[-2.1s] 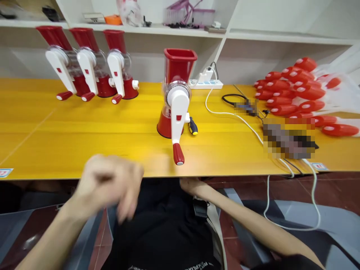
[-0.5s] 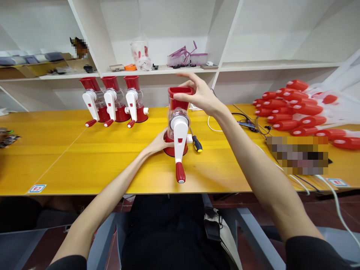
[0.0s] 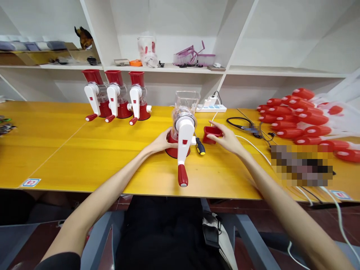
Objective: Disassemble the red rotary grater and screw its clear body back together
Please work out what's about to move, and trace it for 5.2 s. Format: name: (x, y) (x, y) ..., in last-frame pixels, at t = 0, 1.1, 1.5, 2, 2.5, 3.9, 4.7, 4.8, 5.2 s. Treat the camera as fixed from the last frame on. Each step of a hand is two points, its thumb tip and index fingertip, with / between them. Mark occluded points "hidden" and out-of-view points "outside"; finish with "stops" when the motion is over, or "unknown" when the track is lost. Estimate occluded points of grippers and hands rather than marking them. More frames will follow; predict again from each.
white crank with red grip: (184, 146) (184, 146) (187, 149) (190, 152) (208, 159) (169, 176) (153, 140) (153, 143) (156, 143)
metal grater drum: (183, 119) (183, 119) (183, 119) (183, 119) (183, 119) (135, 139) stops
left hand: (182, 145)/(180, 132) (184, 144)/(178, 135) (181, 144)/(177, 134) (184, 145)/(178, 133) (186, 145)/(176, 134) (131, 135)/(129, 138) (145, 155)/(134, 143) (143, 155)/(136, 146) (158, 158)/(150, 144)
right hand: (210, 132)/(211, 125) (195, 141)/(192, 143) (185, 138)/(172, 144) (188, 144)/(175, 148) (211, 146)/(186, 157) (164, 169)/(164, 166) (142, 143)/(151, 135) (141, 153)/(149, 140) (194, 136)/(200, 125)

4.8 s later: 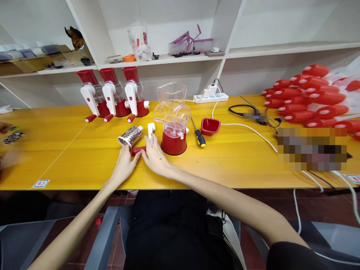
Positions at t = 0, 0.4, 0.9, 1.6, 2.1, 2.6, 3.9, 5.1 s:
clear plastic grater body: (172, 107) (172, 107) (176, 104) (177, 107) (173, 109) (185, 107) (190, 150) (182, 153)
red grater base: (174, 142) (174, 142) (177, 139) (177, 142) (177, 142) (177, 141) (178, 132) (178, 132)
left hand: (141, 152)/(135, 144) (154, 153)/(146, 140) (187, 135)/(173, 123) (183, 141)/(176, 124) (183, 142)/(176, 123) (183, 141)/(176, 124) (183, 150)/(169, 135) (186, 171)/(170, 138)
right hand: (139, 150)/(147, 137) (188, 129)/(195, 117) (170, 116)/(183, 96) (174, 119)/(183, 97) (182, 109)/(174, 105) (199, 99)/(193, 96) (206, 148)/(202, 130) (200, 143)/(199, 148)

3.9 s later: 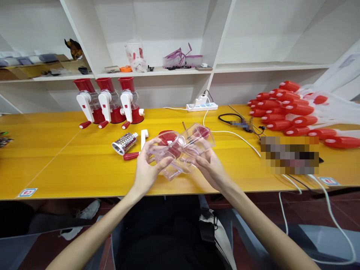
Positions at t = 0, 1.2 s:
clear plastic grater body: (175, 156) (168, 158)
black and yellow screwdriver: (186, 132) (190, 140)
left hand: (172, 156)/(161, 143) (176, 176)/(161, 145)
right hand: (194, 155)/(192, 137) (190, 149)/(190, 154)

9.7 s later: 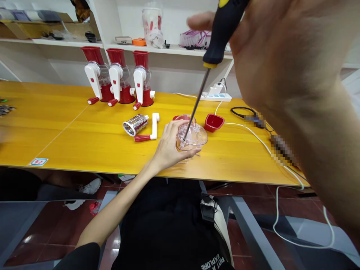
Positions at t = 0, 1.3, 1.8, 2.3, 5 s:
small screw: (184, 142) (184, 141) (185, 141) (185, 141) (183, 121)
left hand: (202, 153)/(190, 124) (203, 153)/(190, 123) (203, 153)/(190, 123) (203, 153)/(190, 123) (185, 123)/(181, 125)

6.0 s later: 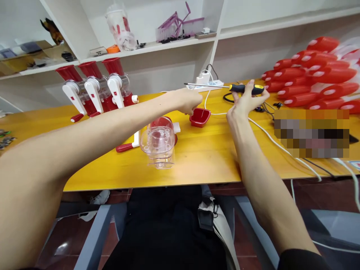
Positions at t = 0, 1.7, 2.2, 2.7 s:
clear plastic grater body: (159, 146) (147, 146) (140, 144) (144, 148)
left hand: (187, 114)/(187, 114) (153, 159)/(140, 120) (148, 156)/(139, 123) (148, 162)/(140, 125)

